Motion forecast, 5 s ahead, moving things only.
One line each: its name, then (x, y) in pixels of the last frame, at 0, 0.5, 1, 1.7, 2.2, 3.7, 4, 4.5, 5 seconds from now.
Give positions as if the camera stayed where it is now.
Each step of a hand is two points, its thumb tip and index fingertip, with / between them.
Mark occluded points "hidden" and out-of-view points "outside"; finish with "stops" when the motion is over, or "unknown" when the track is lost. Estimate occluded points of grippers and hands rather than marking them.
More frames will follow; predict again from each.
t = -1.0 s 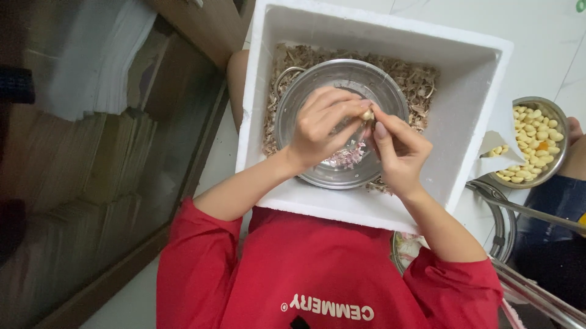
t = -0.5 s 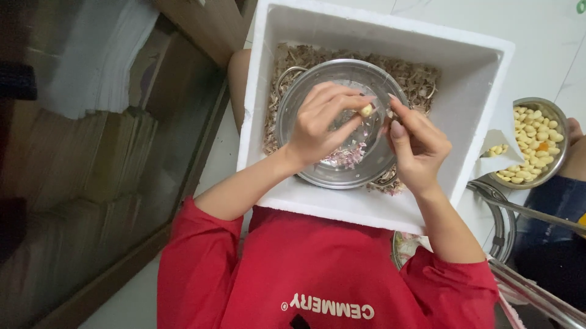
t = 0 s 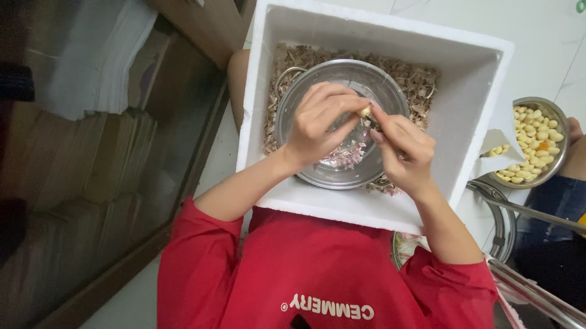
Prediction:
pale garlic clove: (364, 111) (365, 115) (365, 120) (368, 120) (363, 112) (341, 81) stops
small knife with wooden handle: (374, 125) (373, 126) (372, 129) (377, 132) (384, 115) (402, 88) (398, 92) (400, 88) (411, 91)
left hand: (363, 109)/(367, 104) (364, 110)/(369, 106) (364, 113)/(369, 111) (367, 119)/(371, 113) (366, 115)/(368, 103) (346, 90)/(345, 73) (345, 89)/(344, 77) (344, 91)/(341, 79) (349, 92)/(342, 78)
right hand: (374, 128)/(374, 108) (373, 130)/(371, 113) (373, 130)/(372, 119) (387, 130)/(383, 114) (402, 124)/(394, 102) (406, 102)/(406, 76) (403, 108)/(401, 85) (407, 96)/(408, 73) (422, 93)/(423, 72)

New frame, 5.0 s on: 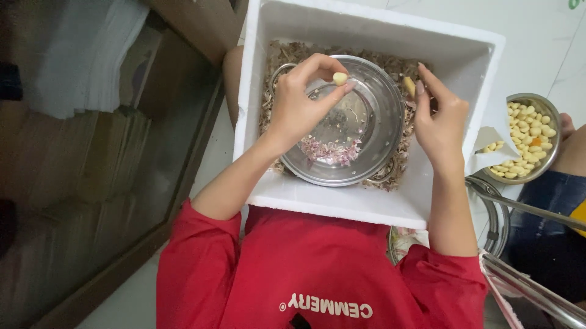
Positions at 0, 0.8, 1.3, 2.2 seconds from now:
pale garlic clove: (340, 79) (450, 74) (406, 60) (406, 70)
small knife with wooden handle: (410, 88) outside (509, 82) (471, 135)
left hand: (350, 87)/(343, 72) (450, 88)/(463, 64) (416, 68)/(422, 46) (409, 80)/(423, 33)
right hand: (422, 90)/(422, 69) outside (466, 66)/(542, 25) (432, 109)/(444, 85)

